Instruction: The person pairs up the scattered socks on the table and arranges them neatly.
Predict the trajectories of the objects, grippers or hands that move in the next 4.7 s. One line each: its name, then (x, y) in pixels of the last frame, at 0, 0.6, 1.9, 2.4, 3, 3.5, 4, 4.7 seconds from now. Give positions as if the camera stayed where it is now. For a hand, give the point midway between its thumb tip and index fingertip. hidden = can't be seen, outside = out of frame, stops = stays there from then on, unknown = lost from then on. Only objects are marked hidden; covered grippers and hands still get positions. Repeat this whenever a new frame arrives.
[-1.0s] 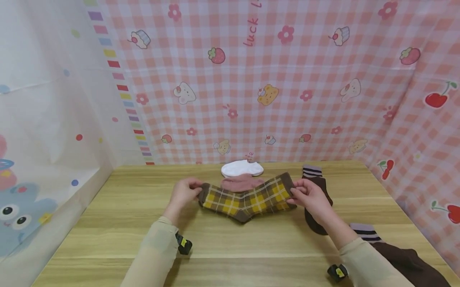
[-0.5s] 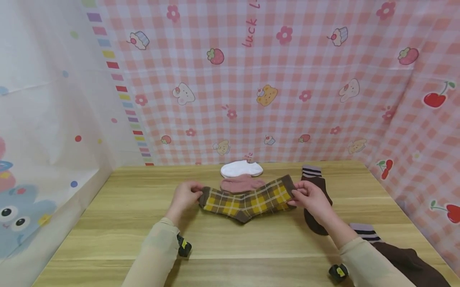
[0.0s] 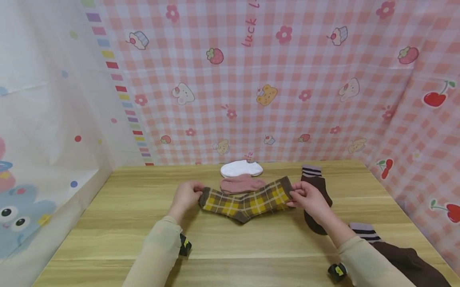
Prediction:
left hand: (203, 189) (203, 190) (224, 191) (239, 213) (238, 221) (237, 227) (242, 229) (243, 227)
right hand: (286, 189) (288, 193) (281, 195) (273, 202) (271, 208) (272, 210) (274, 206) (275, 203)

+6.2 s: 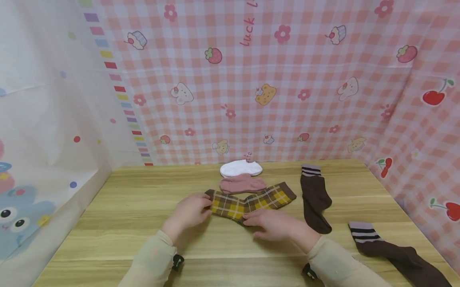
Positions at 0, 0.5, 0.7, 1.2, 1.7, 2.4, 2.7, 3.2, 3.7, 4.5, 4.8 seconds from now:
left hand: (212, 205) (208, 209) (208, 208) (210, 206) (213, 201) (218, 205) (223, 207) (239, 215) (255, 222) (265, 229) (267, 230)
right hand: (247, 225) (247, 225) (248, 226) (247, 224) (255, 219) (267, 214) (275, 211) (292, 208) (303, 206) (310, 217) (304, 219)

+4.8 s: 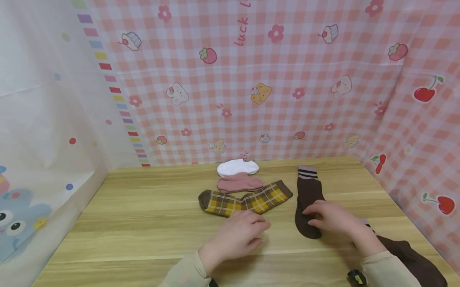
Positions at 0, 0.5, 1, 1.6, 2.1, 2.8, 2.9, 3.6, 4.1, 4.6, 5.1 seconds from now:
dark brown sock with striped cuff: (309, 199) (302, 204) (300, 203) (300, 214) stops
left hand: (263, 228) (267, 229) (272, 228) (275, 224) (276, 222) (278, 222) (278, 223) (279, 228) (279, 230) (279, 232) (276, 227)
right hand: (301, 216) (289, 221) (285, 219) (292, 200) (297, 189) (304, 178) (304, 178) (307, 177) (304, 176) (304, 180) (310, 185)

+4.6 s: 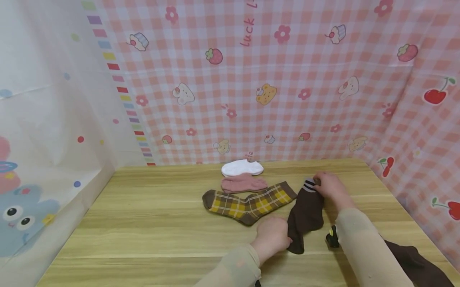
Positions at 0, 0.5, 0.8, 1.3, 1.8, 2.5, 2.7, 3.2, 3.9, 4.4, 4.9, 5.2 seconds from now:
dark brown sock with striped cuff: (306, 214) (306, 215) (306, 215) (305, 215) (295, 205) (285, 195) (281, 196) (273, 197) (263, 208) (254, 220) (251, 232) (251, 236)
left hand: (283, 233) (279, 229) (279, 223) (272, 208) (255, 195) (235, 189) (230, 189) (219, 189) (214, 190) (208, 196) (206, 206) (206, 210)
right hand: (309, 182) (315, 186) (315, 187) (318, 186) (320, 178) (323, 173) (321, 175) (318, 180) (306, 187) (294, 198) (291, 206) (290, 208)

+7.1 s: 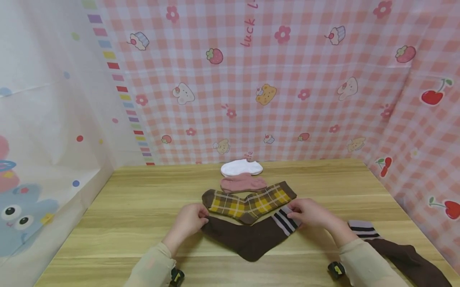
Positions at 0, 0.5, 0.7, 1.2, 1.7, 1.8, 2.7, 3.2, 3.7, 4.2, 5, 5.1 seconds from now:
dark brown sock with striped cuff: (402, 254) (402, 254) (402, 254) (402, 254) (402, 254) (402, 254) (402, 254) (402, 254) (402, 254) (402, 254) (394, 259) (392, 258)
left hand: (208, 215) (213, 214) (219, 223) (227, 246) (226, 249) (225, 250) (229, 233) (236, 226) (242, 223) (249, 225) (253, 231) (253, 231)
right hand: (284, 212) (286, 205) (284, 208) (281, 218) (282, 225) (282, 225) (290, 220) (307, 217) (322, 215) (338, 219) (357, 237) (357, 235)

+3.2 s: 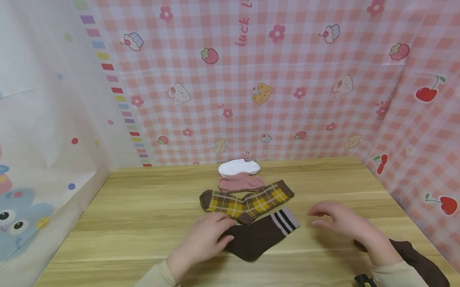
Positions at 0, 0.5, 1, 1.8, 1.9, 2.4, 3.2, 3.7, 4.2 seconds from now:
dark brown sock with striped cuff: (405, 251) (405, 251) (405, 251) (391, 256) (389, 255) (388, 252) (339, 224) (319, 211) (311, 212)
left hand: (234, 226) (240, 223) (247, 225) (251, 230) (251, 231) (255, 231) (264, 227) (265, 219) (263, 212)
right hand: (305, 215) (320, 213) (336, 217) (354, 234) (354, 233) (348, 218) (329, 190) (318, 183) (308, 184)

